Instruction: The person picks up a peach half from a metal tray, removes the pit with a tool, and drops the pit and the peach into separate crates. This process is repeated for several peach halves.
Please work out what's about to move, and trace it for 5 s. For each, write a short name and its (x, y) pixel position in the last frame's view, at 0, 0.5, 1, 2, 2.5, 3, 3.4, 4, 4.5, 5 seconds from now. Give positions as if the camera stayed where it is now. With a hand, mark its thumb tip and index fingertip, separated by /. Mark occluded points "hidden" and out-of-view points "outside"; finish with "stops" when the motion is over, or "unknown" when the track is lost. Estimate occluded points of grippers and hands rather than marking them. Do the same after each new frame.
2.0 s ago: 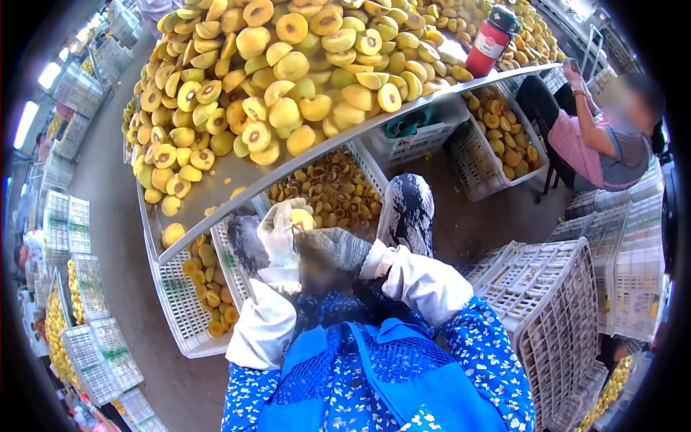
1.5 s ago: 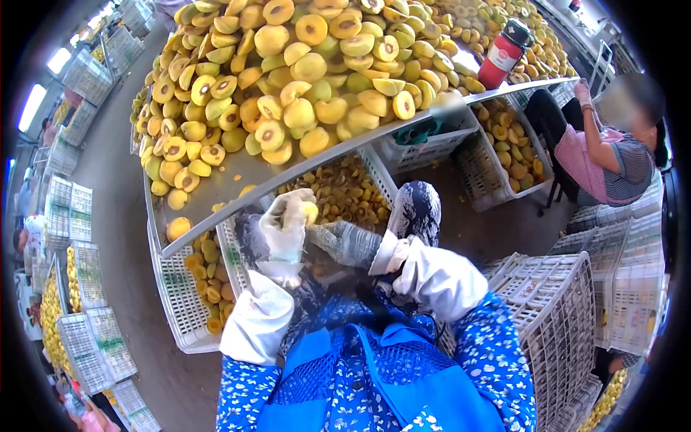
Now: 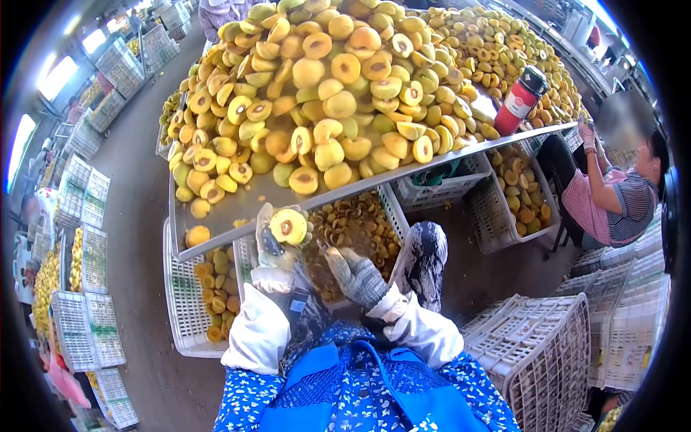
metal pitting tool: (323, 246) (310, 251) (311, 254) (319, 269) (315, 275) (317, 294) (338, 266) (334, 271) (293, 236) (295, 248)
yellow peach half: (287, 227) (302, 243) (304, 247) (321, 259) (323, 264) (308, 271) (204, 228) hidden hidden hidden
greenish peach half: (285, 174) (285, 174) (285, 174) (285, 174) (285, 174) (285, 174) (285, 174) (266, 184) (267, 229) (287, 241)
left hand: (266, 207)/(294, 209) (275, 232)/(297, 229) (281, 241)/(296, 235) (307, 244)/(319, 244) (313, 245)/(330, 252) (295, 249)/(318, 254) (222, 215)/(206, 208) (276, 191)/(261, 172) (246, 218)/(272, 213) (288, 241)/(278, 230)
right hand: (333, 262)/(332, 262) (316, 260)/(329, 261) (320, 269)/(314, 260) (321, 270)/(315, 283) (328, 276)/(329, 295) (315, 304)/(309, 294) (327, 263)/(325, 272) (331, 271)/(329, 275) (302, 251)/(311, 251) (298, 266)/(300, 250)

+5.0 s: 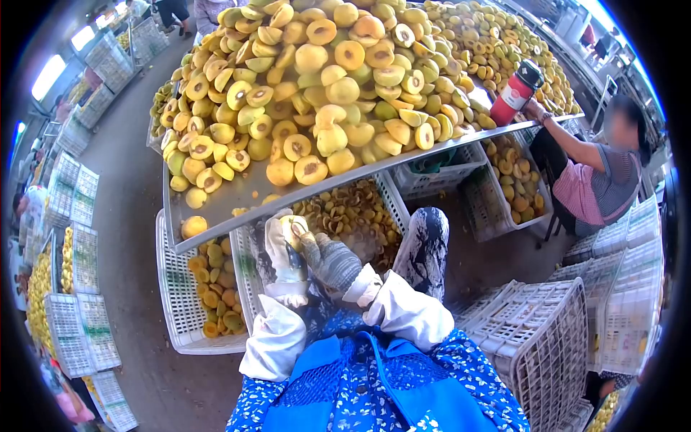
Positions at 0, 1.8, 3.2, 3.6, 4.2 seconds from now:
metal pitting tool: (300, 234) (327, 246) (332, 263) (322, 264) (284, 265)
greenish peach half: (294, 227) (327, 237) (333, 252) (292, 244) (261, 279)
left hand: (295, 226)/(284, 215) (321, 224)/(331, 227) (329, 234)/(336, 238) (268, 232)/(289, 228) (233, 269)/(247, 260)
right hand: (304, 253)/(305, 236) (329, 254)/(330, 262) (331, 269)/(347, 292) (328, 264)/(324, 262) (281, 280)/(282, 272)

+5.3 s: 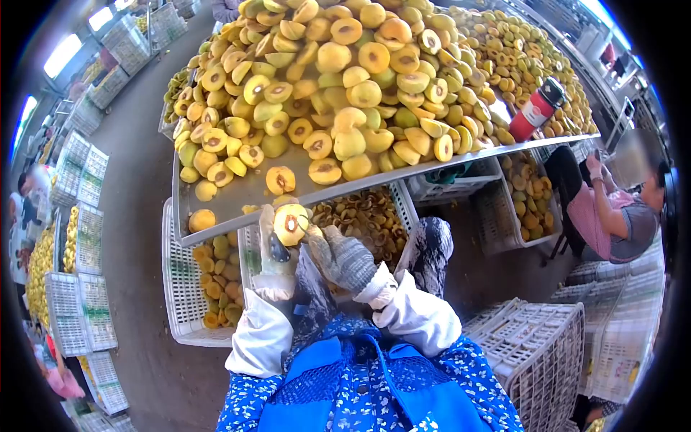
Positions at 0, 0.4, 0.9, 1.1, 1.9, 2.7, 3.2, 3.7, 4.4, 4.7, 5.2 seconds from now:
metal pitting tool: (307, 229) (308, 250) (320, 268) (313, 269) (333, 258) (315, 235) (321, 244) (324, 241) (329, 249) (340, 261) (354, 246)
yellow peach half: (290, 224) (303, 240) (308, 258) (319, 257) hidden hidden hidden hidden hidden hidden hidden
yellow peach half: (281, 180) (281, 180) (281, 180) (281, 180) (299, 167) (312, 230) (316, 233) (321, 236) (329, 239) (347, 253) hidden
left hand: (269, 210)/(293, 204) (291, 233)/(305, 227) (314, 251)/(317, 242) (308, 246)/(320, 241) (299, 175)/(290, 155) (287, 219)/(307, 213) (291, 218)/(310, 219) unknown
right hand: (315, 241)/(326, 238) (318, 268)/(315, 252) (319, 274)/(317, 285) (330, 274)/(324, 288) (340, 262)/(333, 265) (321, 259)/(319, 239) (326, 262)/(338, 254) (322, 269)/(330, 251) (334, 258)/(328, 256) (344, 266)/(340, 278) (356, 253)/(347, 276)

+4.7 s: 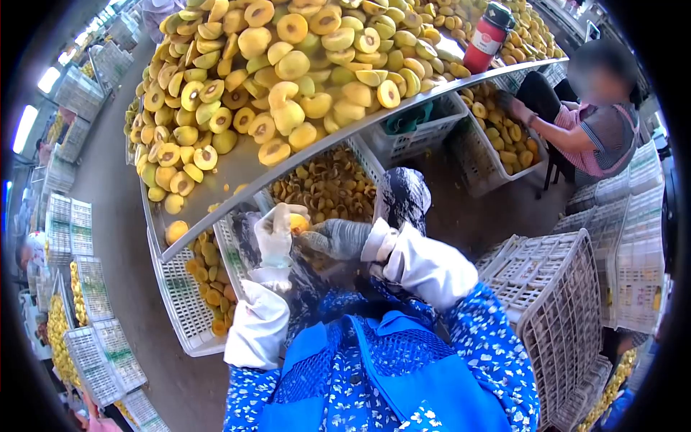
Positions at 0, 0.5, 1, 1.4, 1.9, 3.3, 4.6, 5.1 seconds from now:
metal pitting tool: (299, 234) (313, 216) (311, 219) (289, 191) (281, 214) (299, 235) (282, 222) (288, 219)
yellow peach half: (273, 151) (273, 151) (275, 149) (248, 183) (269, 209) hidden hidden hidden
yellow peach half: (261, 129) (261, 129) (261, 129) (261, 129) (261, 129) (261, 129) (274, 213) (280, 209)
left hand: (281, 204)/(300, 211) (207, 211)/(199, 209) (287, 151)/(257, 140) (225, 172)/(249, 172) (241, 205)/(257, 195) (208, 190)/(189, 183) (247, 204)/(264, 200) (259, 198)/(274, 196)
right hand: (303, 238)/(306, 252) (317, 223)/(314, 249) (316, 217)/(317, 236) (300, 210)/(300, 211) (296, 240)/(291, 215) (298, 232)/(304, 252) (284, 233)/(292, 226) (287, 240)/(286, 227)

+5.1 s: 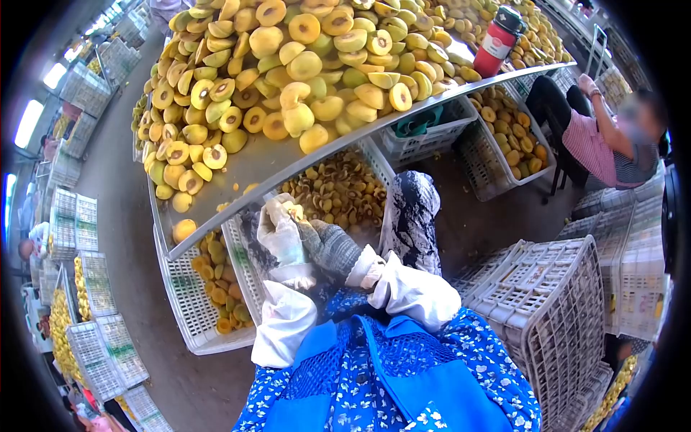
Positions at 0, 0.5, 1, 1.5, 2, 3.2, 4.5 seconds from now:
metal pitting tool: (299, 220) (303, 227) (285, 242) (314, 216) (284, 208) (325, 250) hidden
yellow peach half: (292, 211) (303, 217) (285, 228) hidden hidden hidden hidden
yellow peach half: (295, 95) (295, 95) (295, 95) (299, 89) (266, 194) (320, 222) hidden
left hand: (271, 199)/(286, 197) (290, 202)/(306, 208) (253, 215)/(276, 215) (311, 96)/(293, 76) (268, 191)/(253, 179) (291, 203)/(307, 204) (283, 264)/(269, 255)
right hand: (297, 242)/(297, 228) (306, 233)/(308, 253) (306, 237)/(291, 251) (320, 219)/(322, 239) (303, 228)/(299, 211) (319, 229)/(312, 255) (335, 263)/(331, 241)

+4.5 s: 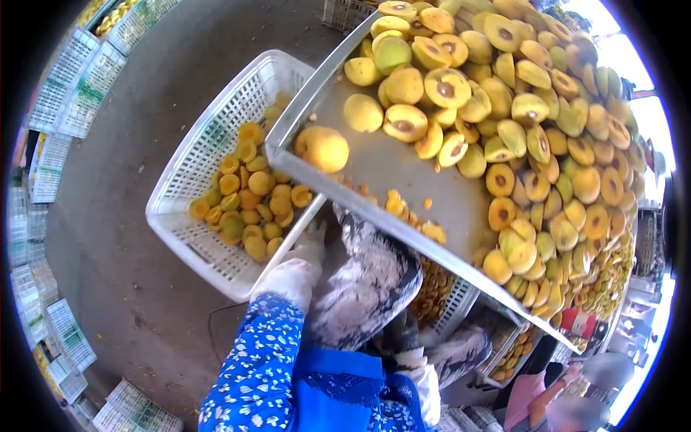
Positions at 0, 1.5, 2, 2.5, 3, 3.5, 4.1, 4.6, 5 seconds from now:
metal pitting tool: hidden (421, 316) (462, 331) (446, 322) (446, 342) (445, 368) (456, 332) (473, 334) (445, 325)
yellow peach half: (405, 122) (428, 148) (455, 303) (455, 321) (450, 323) (455, 322) hidden hidden hidden
yellow peach half: (521, 256) (521, 256) (521, 256) (521, 256) (521, 256) (521, 256) (527, 257) (474, 319) (454, 319)
left hand: (323, 246)/(321, 221) (447, 172)/(445, 141) (478, 310)/(483, 307) (466, 348)/(471, 326) (479, 328)/(475, 327) (481, 324)/(482, 325) (527, 280)/(545, 253) (494, 335)/(495, 314) (472, 324)/(472, 320)
right hand: (378, 324)/(395, 305) (418, 323)/(409, 318) (460, 346)/(459, 336) (432, 343)/(443, 325) (450, 354)/(432, 351) (456, 363)/(444, 363) (458, 338)/(441, 344) (455, 354)/(464, 338) (431, 349)/(438, 329)

